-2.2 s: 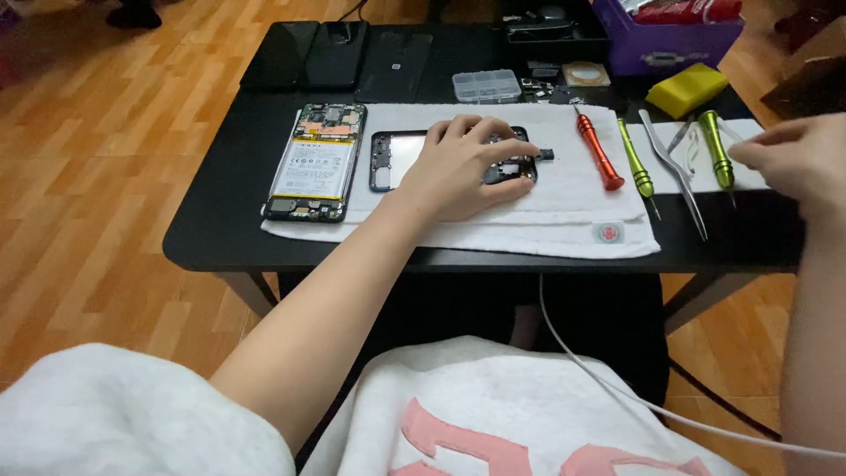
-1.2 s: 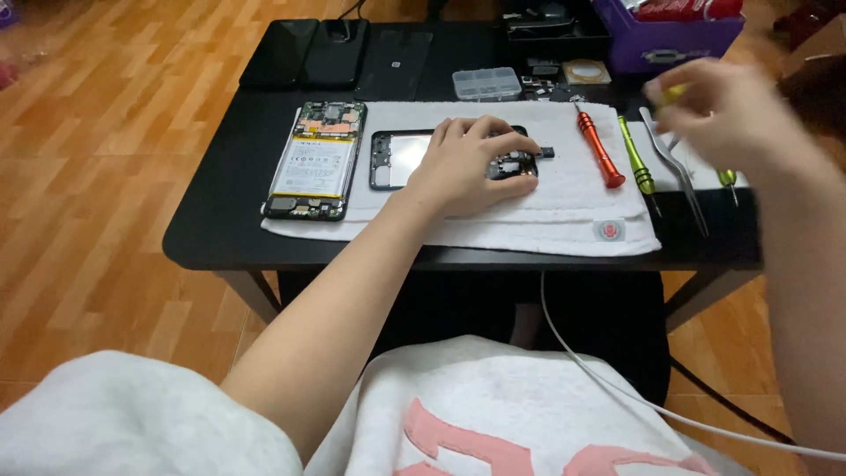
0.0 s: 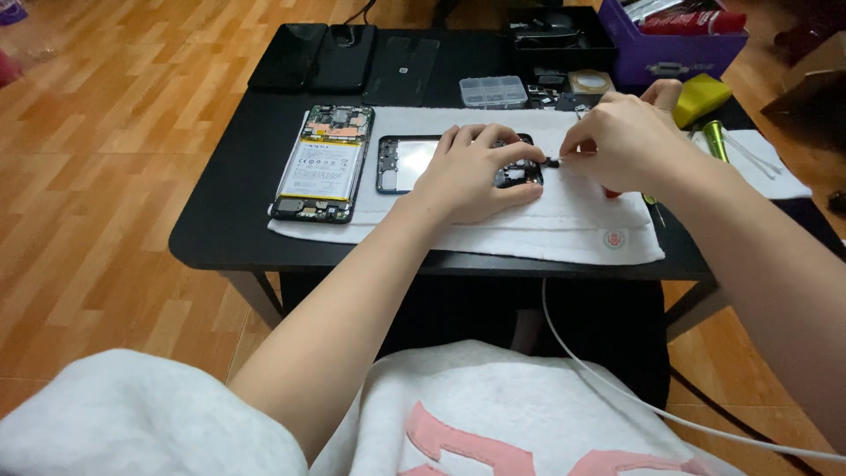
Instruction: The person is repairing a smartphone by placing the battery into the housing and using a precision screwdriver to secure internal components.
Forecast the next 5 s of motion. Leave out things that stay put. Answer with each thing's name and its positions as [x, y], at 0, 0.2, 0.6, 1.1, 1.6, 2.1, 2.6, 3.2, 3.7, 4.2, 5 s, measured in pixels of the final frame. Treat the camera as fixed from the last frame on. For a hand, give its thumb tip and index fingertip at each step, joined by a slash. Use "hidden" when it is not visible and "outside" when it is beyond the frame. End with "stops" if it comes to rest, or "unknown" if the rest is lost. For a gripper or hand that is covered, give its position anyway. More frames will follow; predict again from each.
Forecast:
red precision screwdriver: [604, 155] [604, 155] [604, 155] [604, 155] [604, 155] [604, 155] [604, 155] [604, 155] [600, 147] [596, 140] [669, 152]
white cotton swab: [562, 160] [563, 159] [567, 157] [639, 135] [716, 113] hidden hidden hidden hidden hidden hidden
left hand: [541, 188]/[544, 164] [541, 187]/[544, 164] [541, 187]/[544, 164] [543, 187]/[546, 162] [542, 187]/[545, 163] [547, 188]/[542, 127] [546, 190]/[537, 119] [545, 190]/[537, 123] [546, 188]/[545, 143] [546, 192]/[541, 164] [573, 105]/[594, 100]
right hand: [568, 147]/[564, 163] [567, 152]/[565, 160] [565, 148]/[566, 163] [599, 123]/[597, 139] [729, 104]/[728, 106] [582, 159]/[576, 110] [588, 160]/[578, 96] [583, 157]/[582, 96] [568, 156]/[560, 106] [592, 153]/[596, 119] [612, 139]/[620, 137]

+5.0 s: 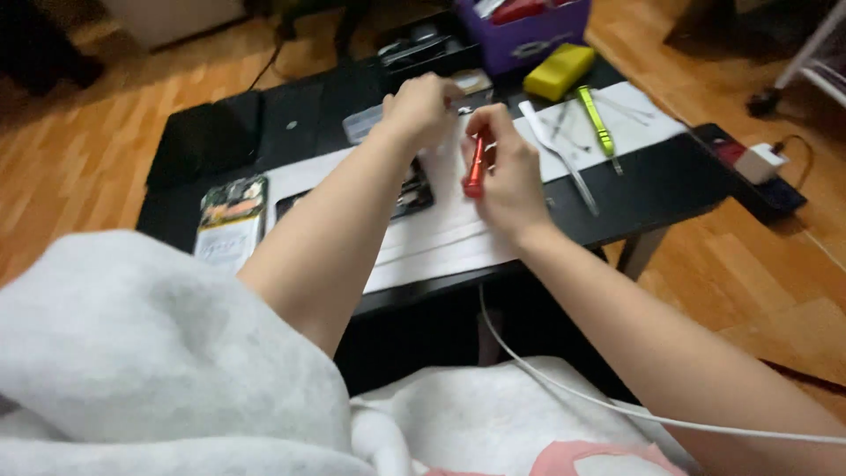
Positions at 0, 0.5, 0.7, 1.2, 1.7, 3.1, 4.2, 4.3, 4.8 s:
red precision screwdriver: [477, 160] [519, 148] [516, 151] [420, 185] [411, 193] [402, 173] [402, 178] [401, 181] [389, 204]
small silver metal bracket: hidden hidden hidden [406, 162] [396, 178] [411, 180] [401, 184] [399, 187] [390, 192]
left hand: [445, 110]/[467, 98] [455, 117]/[467, 109] [456, 109]/[467, 89] [411, 171]/[405, 147] [390, 182]/[400, 175] [408, 172]/[413, 164] [395, 176]/[402, 167] [384, 173]/[394, 164] [364, 197]/[377, 185]
right hand: [465, 143]/[468, 141] [478, 128]/[481, 127] [481, 116]/[474, 126] [445, 179]/[441, 157] [442, 177]/[436, 162] [415, 190]/[417, 181] [409, 194]/[412, 182] [405, 195]/[412, 181] [400, 195]/[403, 181]

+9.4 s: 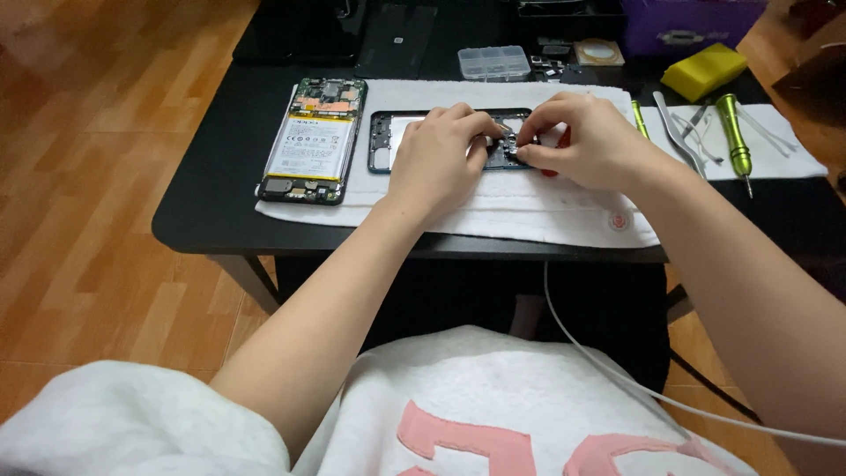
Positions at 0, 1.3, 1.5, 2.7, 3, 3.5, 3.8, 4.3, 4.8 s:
left hand: [481, 142]/[497, 138] [482, 142]/[498, 141] [483, 142]/[498, 139] [503, 150]/[509, 147] stops

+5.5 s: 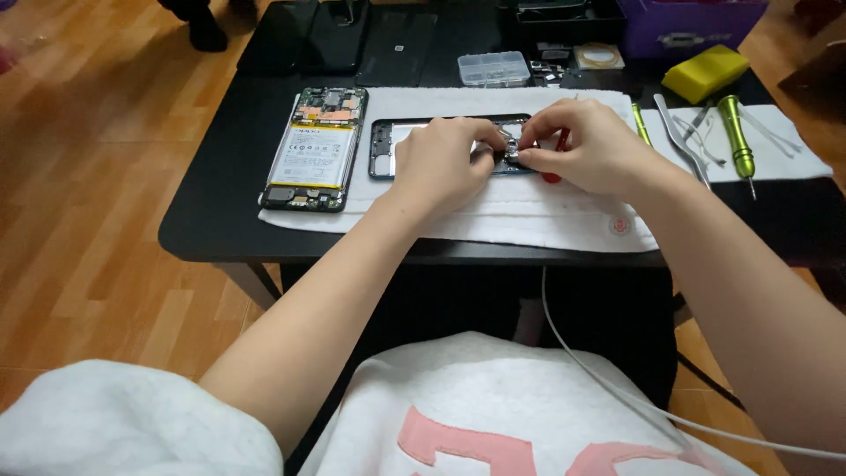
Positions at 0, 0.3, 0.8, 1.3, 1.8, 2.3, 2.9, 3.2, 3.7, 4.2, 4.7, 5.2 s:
left hand: [487, 156]/[500, 148] [483, 158]/[500, 149] [495, 158]/[500, 160] [506, 153]/[499, 161] [501, 154]/[506, 155] [500, 155]/[505, 151] [488, 149]/[503, 147] [484, 147]/[500, 139] [483, 153]/[497, 139] [481, 155]/[495, 141] [482, 150]/[497, 143] [496, 160]/[501, 152]
right hand: [523, 161]/[519, 147] [525, 163]/[521, 147] [522, 169]/[518, 156] [517, 159]/[523, 158] [540, 153]/[523, 144] [548, 151]/[524, 123] [526, 158]/[518, 142] [526, 164]/[521, 148] [525, 162]/[523, 151] [519, 160]/[519, 147] [511, 159]/[523, 148] [513, 167]/[526, 147]

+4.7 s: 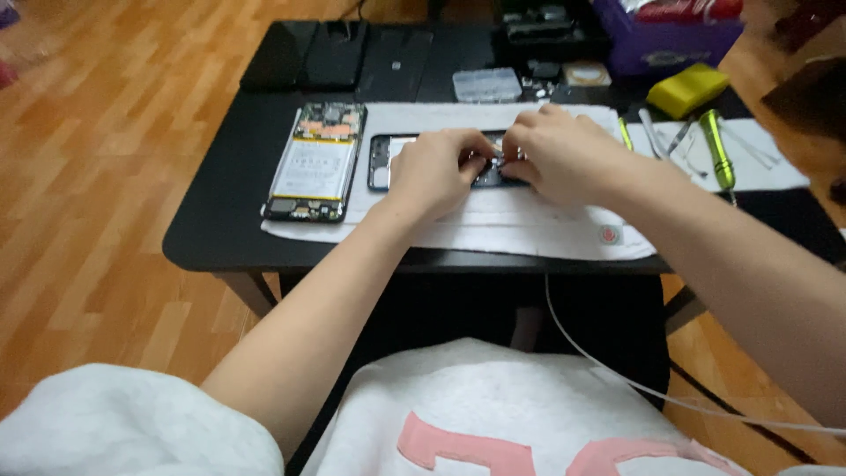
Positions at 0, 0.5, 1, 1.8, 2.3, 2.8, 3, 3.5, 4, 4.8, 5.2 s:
left hand: [479, 161]/[493, 154] [493, 170]/[497, 162] [499, 174]/[503, 162] [474, 167]/[490, 156] [474, 167]/[490, 156] [474, 166]/[491, 158] [480, 168]/[493, 159] [495, 169]/[496, 159] [501, 166]/[505, 160] [486, 160]/[502, 158] [491, 174]/[512, 168]
right hand: [507, 169]/[518, 159] [509, 177]/[521, 158] [520, 171]/[524, 159] [517, 171]/[508, 161] [522, 182]/[513, 165] [516, 175]/[511, 164] [516, 176]/[512, 165] [517, 173]/[512, 162] [520, 169]/[514, 156] [541, 172]/[517, 163] [586, 146]/[548, 130]

